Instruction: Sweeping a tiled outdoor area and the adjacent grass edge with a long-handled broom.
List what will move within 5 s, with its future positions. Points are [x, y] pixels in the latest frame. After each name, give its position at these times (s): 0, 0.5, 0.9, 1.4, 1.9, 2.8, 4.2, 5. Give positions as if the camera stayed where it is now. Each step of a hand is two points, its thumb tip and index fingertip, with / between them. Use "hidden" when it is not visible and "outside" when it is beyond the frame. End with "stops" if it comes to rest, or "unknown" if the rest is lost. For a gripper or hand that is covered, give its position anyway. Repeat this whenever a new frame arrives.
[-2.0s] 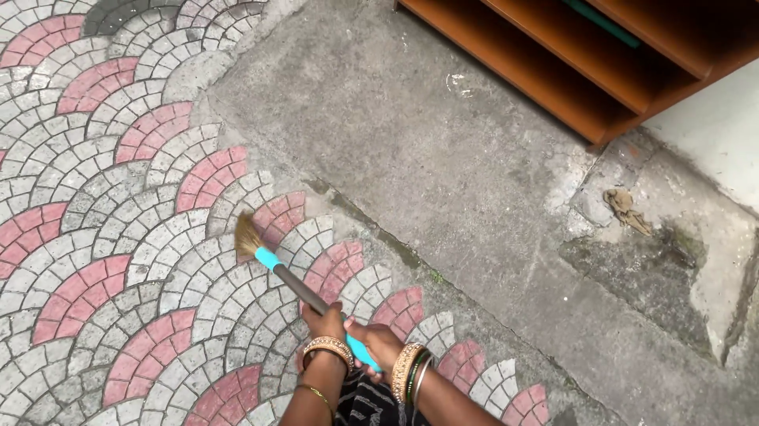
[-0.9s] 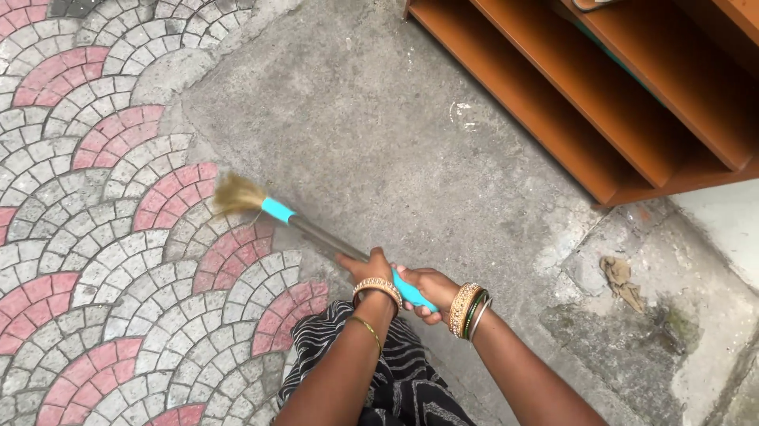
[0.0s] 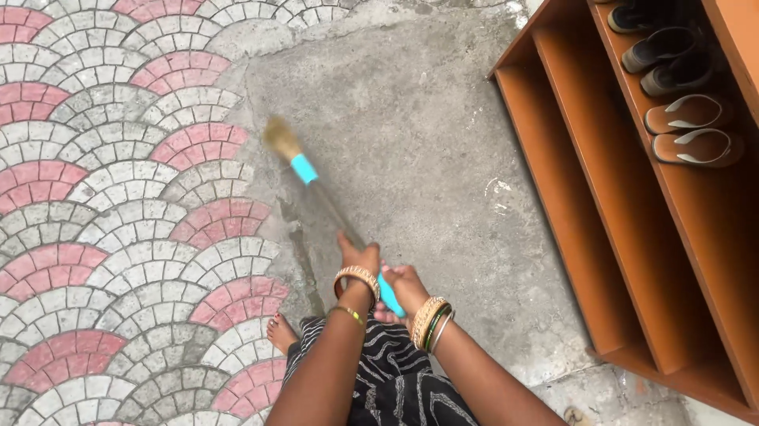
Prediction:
grass broom with turquoise and grey handle: [332, 212] [336, 192] [323, 166] [310, 110] [361, 26] outside outside outside
left hand: [376, 245]/[340, 231] [364, 211]/[350, 210] [367, 194]/[327, 186] [341, 144]/[318, 145] [381, 70]/[356, 59] [420, 10]/[394, 9] outside outside
right hand: [383, 267]/[385, 274] [371, 221]/[375, 220] [371, 197]/[372, 193] [342, 122]/[342, 118] [377, 65]/[373, 65] outside outside outside

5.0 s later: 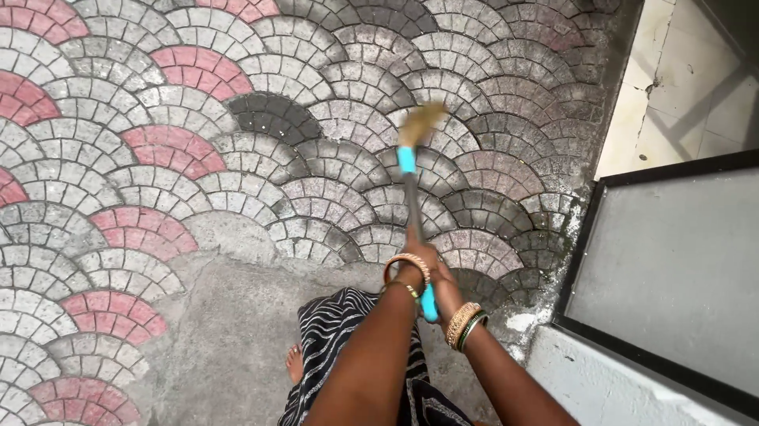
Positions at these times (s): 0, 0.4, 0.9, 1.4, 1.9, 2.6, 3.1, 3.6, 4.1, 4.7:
grass broom with turquoise and grey handle: [414, 211] [346, 185] [470, 129] [361, 66] [507, 5] outside outside outside outside outside
left hand: [427, 246]/[407, 225] [380, 222]/[346, 202] [465, 168]/[461, 153] [406, 113]/[365, 101] [507, 35]/[495, 31] [525, 4]/outside outside outside outside outside
right hand: [439, 264]/[426, 260] [388, 244]/[378, 237] [464, 157]/[450, 164] [417, 123]/[405, 124] [512, 42]/[490, 46] outside/[517, 1] outside outside outside outside

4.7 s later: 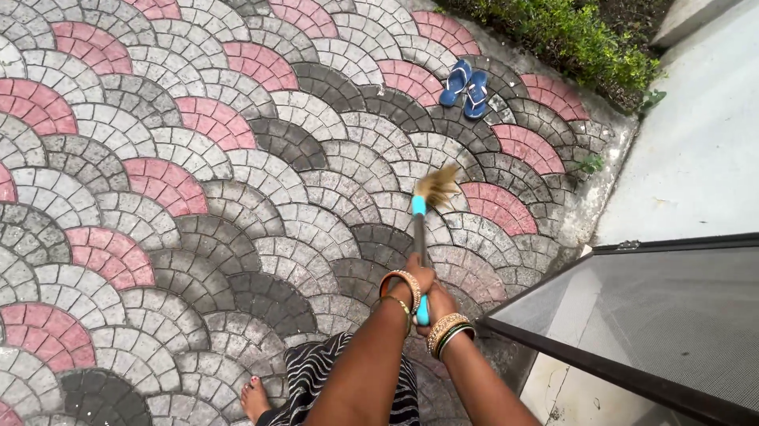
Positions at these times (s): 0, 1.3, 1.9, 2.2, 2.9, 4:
grass broom with turquoise and grey handle: [420, 237] [255, 137] [386, 25] [330, 15] [218, 143] [98, 179]
left hand: [431, 273]/[419, 255] [297, 155]/[269, 158] [385, 60]/[386, 54] [357, 48]/[341, 47] [263, 166]/[235, 165] [146, 150]/[150, 142]
right hand: [431, 277]/[418, 281] [303, 167]/[291, 173] [385, 36]/[360, 52] [355, 29]/[349, 53] [264, 168]/[258, 178] [101, 117]/[108, 157]

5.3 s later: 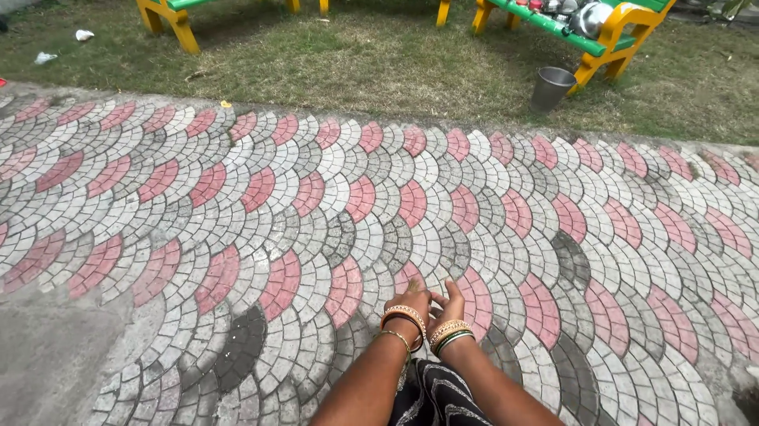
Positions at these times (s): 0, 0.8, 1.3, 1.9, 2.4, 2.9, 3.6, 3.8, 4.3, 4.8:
grass broom with turquoise and grey handle: [414, 288] hidden hidden hidden hidden hidden hidden hidden [437, 277] [422, 276]
left hand: [423, 307]/[427, 300] [438, 263]/[434, 262] [432, 250]/[431, 250] [440, 247]/[435, 250] [430, 237]/[425, 241] [440, 237]/[436, 239] [445, 231]/[427, 226] [441, 248]/[422, 249] [453, 275]/[459, 284] [435, 276]/[439, 284]
right hand: [451, 281]/[429, 292] [441, 243]/[438, 255] [431, 231]/[430, 242] [439, 234]/[432, 243] [430, 226]/[423, 234] [440, 226]/[431, 235] [445, 219]/[435, 229] [438, 239]/[426, 256] [452, 256]/[441, 267] [436, 267]/[428, 273]

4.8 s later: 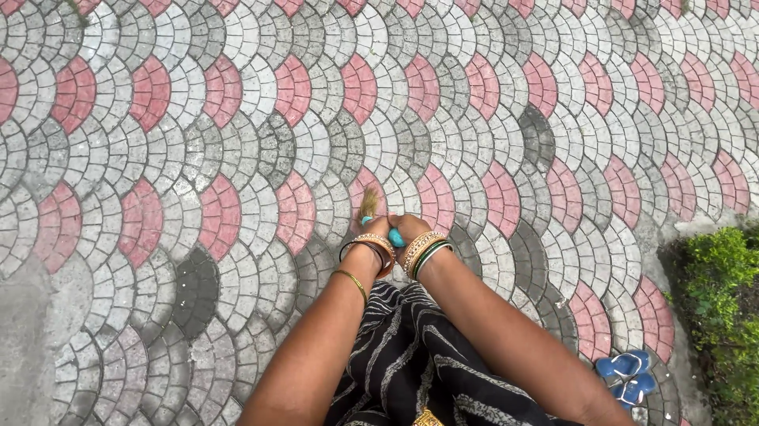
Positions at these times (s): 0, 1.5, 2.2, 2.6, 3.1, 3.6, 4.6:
grass broom with turquoise and grey handle: [376, 220] [547, 241] [490, 205] [600, 226] [521, 150] [651, 181] [725, 160]
left hand: [391, 215]/[397, 222] [552, 283]/[529, 257] [523, 235]/[487, 225] [585, 255]/[576, 246] [556, 182]/[520, 175] [632, 199]/[624, 208] [714, 183]/[696, 188]
right hand: [391, 212]/[382, 219] [549, 292]/[541, 287] [530, 245]/[522, 250] [613, 244]/[598, 244] [563, 190]/[553, 197] [671, 180]/[646, 185] [739, 170]/[721, 174]

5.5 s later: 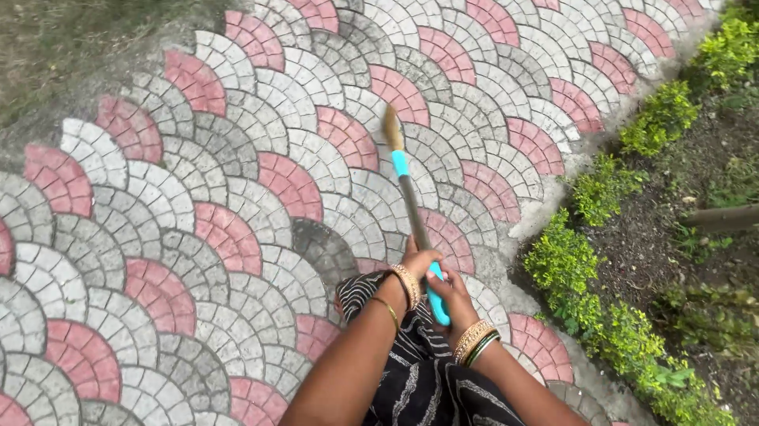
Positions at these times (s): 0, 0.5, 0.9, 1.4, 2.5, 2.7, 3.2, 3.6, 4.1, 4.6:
grass broom with turquoise and grey handle: [413, 211] [409, 225] [329, 204] [449, 128] [489, 89] [469, 86] [336, 95] [390, 37] [355, 58] [542, 75]
left hand: [439, 254]/[427, 236] [417, 258]/[415, 253] [370, 225]/[341, 225] [449, 168]/[434, 152] [492, 133]/[470, 120] [477, 124]/[466, 127] [380, 106]/[350, 121] [406, 79]/[389, 75] [404, 81]/[372, 88] [545, 112]/[530, 108]
right hand: [430, 274]/[434, 267] [398, 278]/[402, 268] [362, 253]/[358, 237] [425, 166]/[433, 157] [481, 124]/[480, 120] [468, 113]/[463, 115] [389, 120]/[376, 116] [388, 74]/[391, 70] [405, 94]/[394, 91] [535, 103]/[538, 100]

